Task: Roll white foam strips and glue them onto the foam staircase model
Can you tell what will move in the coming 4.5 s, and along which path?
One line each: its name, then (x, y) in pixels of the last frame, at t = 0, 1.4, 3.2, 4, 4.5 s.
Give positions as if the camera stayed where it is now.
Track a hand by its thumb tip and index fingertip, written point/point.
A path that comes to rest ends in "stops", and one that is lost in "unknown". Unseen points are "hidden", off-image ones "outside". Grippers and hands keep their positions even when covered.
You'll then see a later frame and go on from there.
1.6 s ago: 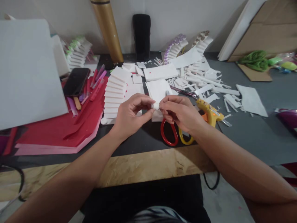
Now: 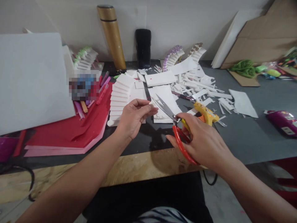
small white foam roll: (153, 104) (153, 106) (154, 106) (157, 107) (158, 109)
red and yellow scissors: (179, 126) (179, 130) (186, 125) (178, 126) (178, 128)
left hand: (154, 105)/(148, 104) (155, 109)/(150, 106) (156, 107)/(153, 102) (158, 108)/(156, 107) (159, 109)/(157, 108)
right hand: (168, 136)/(176, 119) (171, 133)/(174, 127) (176, 127)/(180, 124) (164, 138)/(173, 120) (164, 137)/(175, 126)

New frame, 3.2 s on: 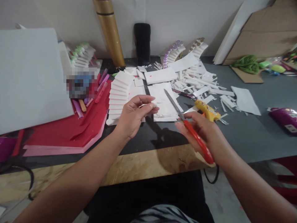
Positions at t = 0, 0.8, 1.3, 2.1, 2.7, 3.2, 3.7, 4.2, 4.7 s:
small white foam roll: (154, 104) (157, 105) (158, 107) (161, 108) (159, 111) (159, 112) (155, 104) (150, 99) (148, 98)
red and yellow scissors: (187, 124) (178, 125) (178, 126) (176, 125) (173, 126) stops
yellow hot glue gun: (207, 111) (207, 111) (207, 111) (207, 111) (207, 111) (217, 113) (198, 99) (197, 80) (189, 84)
left hand: (155, 105)/(153, 100) (158, 106)/(155, 105) (159, 107)/(156, 106) (158, 109)/(161, 103) (161, 115)/(166, 109) (160, 116)/(167, 110) (158, 109)/(156, 101) (150, 101)/(149, 96) (149, 99)/(148, 95)
right hand: (177, 126)/(180, 123) (164, 137)/(173, 118) (164, 136)/(175, 125) (176, 125)/(180, 126) (198, 123)/(213, 130) (210, 121)/(216, 124) (193, 112)/(192, 111) (184, 91)/(183, 94) (180, 95)/(174, 102)

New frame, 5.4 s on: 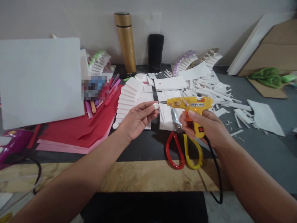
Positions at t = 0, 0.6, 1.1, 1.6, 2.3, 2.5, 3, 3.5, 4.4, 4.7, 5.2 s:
small white foam roll: (156, 106) (157, 107) (156, 106) (156, 106) (157, 107) (157, 105) (154, 104) (160, 109) (159, 110) (120, 102) (114, 117)
yellow hot glue gun: (193, 107) (191, 107) (191, 108) (192, 108) (192, 107) (193, 107) (191, 108) (212, 112) (214, 126) (217, 125) (217, 125)
left hand: (156, 108)/(156, 103) (156, 108)/(157, 103) (154, 108)/(156, 104) (154, 107)/(155, 104) (155, 108)/(156, 105) (155, 108)/(154, 105) (153, 106)/(151, 104) (159, 111)/(156, 108) (163, 114)/(162, 107) (123, 106)/(123, 102) (112, 117)/(114, 119)
right hand: (186, 111)/(183, 122) (184, 113)/(185, 125) (184, 115)/(186, 128) (184, 114)/(187, 126) (185, 113)/(186, 125) (185, 113)/(185, 124) (184, 114)/(185, 126) (216, 101)/(208, 115) (219, 127)/(219, 123) (150, 123)/(149, 117) (118, 116)/(119, 114)

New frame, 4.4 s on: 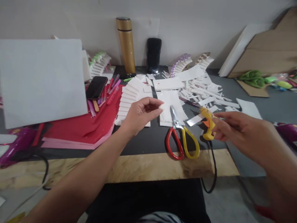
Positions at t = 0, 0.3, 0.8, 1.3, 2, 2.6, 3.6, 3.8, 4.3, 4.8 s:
small white foam roll: (161, 107) (126, 100) (118, 113) hidden hidden hidden (119, 118) stops
left hand: (164, 110)/(164, 103) (128, 103)/(128, 99) (117, 114)/(119, 116) (114, 115)/(118, 116) (109, 122)/(114, 113) (112, 119)/(118, 115) (114, 122)/(120, 115) (115, 122)/(120, 115) (116, 120)/(121, 115) (117, 119)/(121, 115)
right hand: (212, 120)/(212, 117) (154, 117)/(152, 113) (123, 112)/(123, 111) (119, 113)/(122, 111) (121, 118)/(122, 118) (124, 119)/(125, 119) (123, 117)/(119, 117) stops

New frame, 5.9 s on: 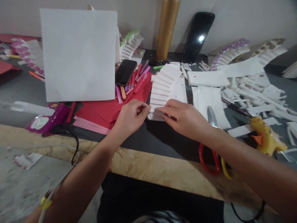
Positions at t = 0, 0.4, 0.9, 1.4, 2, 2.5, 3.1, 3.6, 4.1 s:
white foam staircase model: (167, 94) (167, 94) (167, 94) (168, 94) (168, 97) (163, 125) (195, 125) (177, 134) (166, 125)
flat white foam sheet: hidden hidden hidden hidden hidden (180, 87) (168, 92) (172, 86) (174, 82)
left hand: (150, 107)/(148, 111) (148, 106)/(146, 116) (147, 108)/(148, 116) (152, 108)/(151, 113) (153, 102)/(155, 102) (143, 144)/(143, 134) (161, 109)/(157, 96) (160, 99)/(158, 94) (145, 108)/(149, 103)
right hand: (163, 115)/(158, 114) (156, 110)/(153, 110) (154, 110)/(152, 111) (160, 114)/(157, 106) (183, 107)/(187, 97) (187, 149)/(185, 125) (225, 139)/(216, 120) (200, 142)/(189, 128) (186, 135)/(186, 126)

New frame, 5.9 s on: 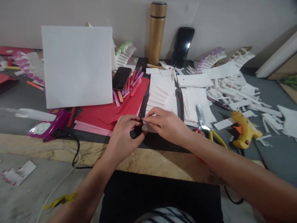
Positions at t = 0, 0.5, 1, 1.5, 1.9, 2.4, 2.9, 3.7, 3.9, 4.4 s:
left hand: (143, 130)/(143, 126) (144, 129)/(142, 126) (145, 130)/(143, 125) (144, 120)/(146, 119) (144, 120)/(149, 122) (144, 119)/(146, 116) (151, 127)/(146, 118) (150, 86)/(150, 90) (153, 83)/(151, 85) (161, 84)/(154, 80)
right hand: (148, 122)/(143, 123) (146, 125)/(144, 126) (149, 124)/(141, 118) (165, 134)/(163, 127) (165, 133)/(165, 129) (164, 132)/(165, 129) (168, 133)/(168, 134) (166, 131)/(166, 133) (166, 131)/(167, 135) (168, 131)/(170, 136)

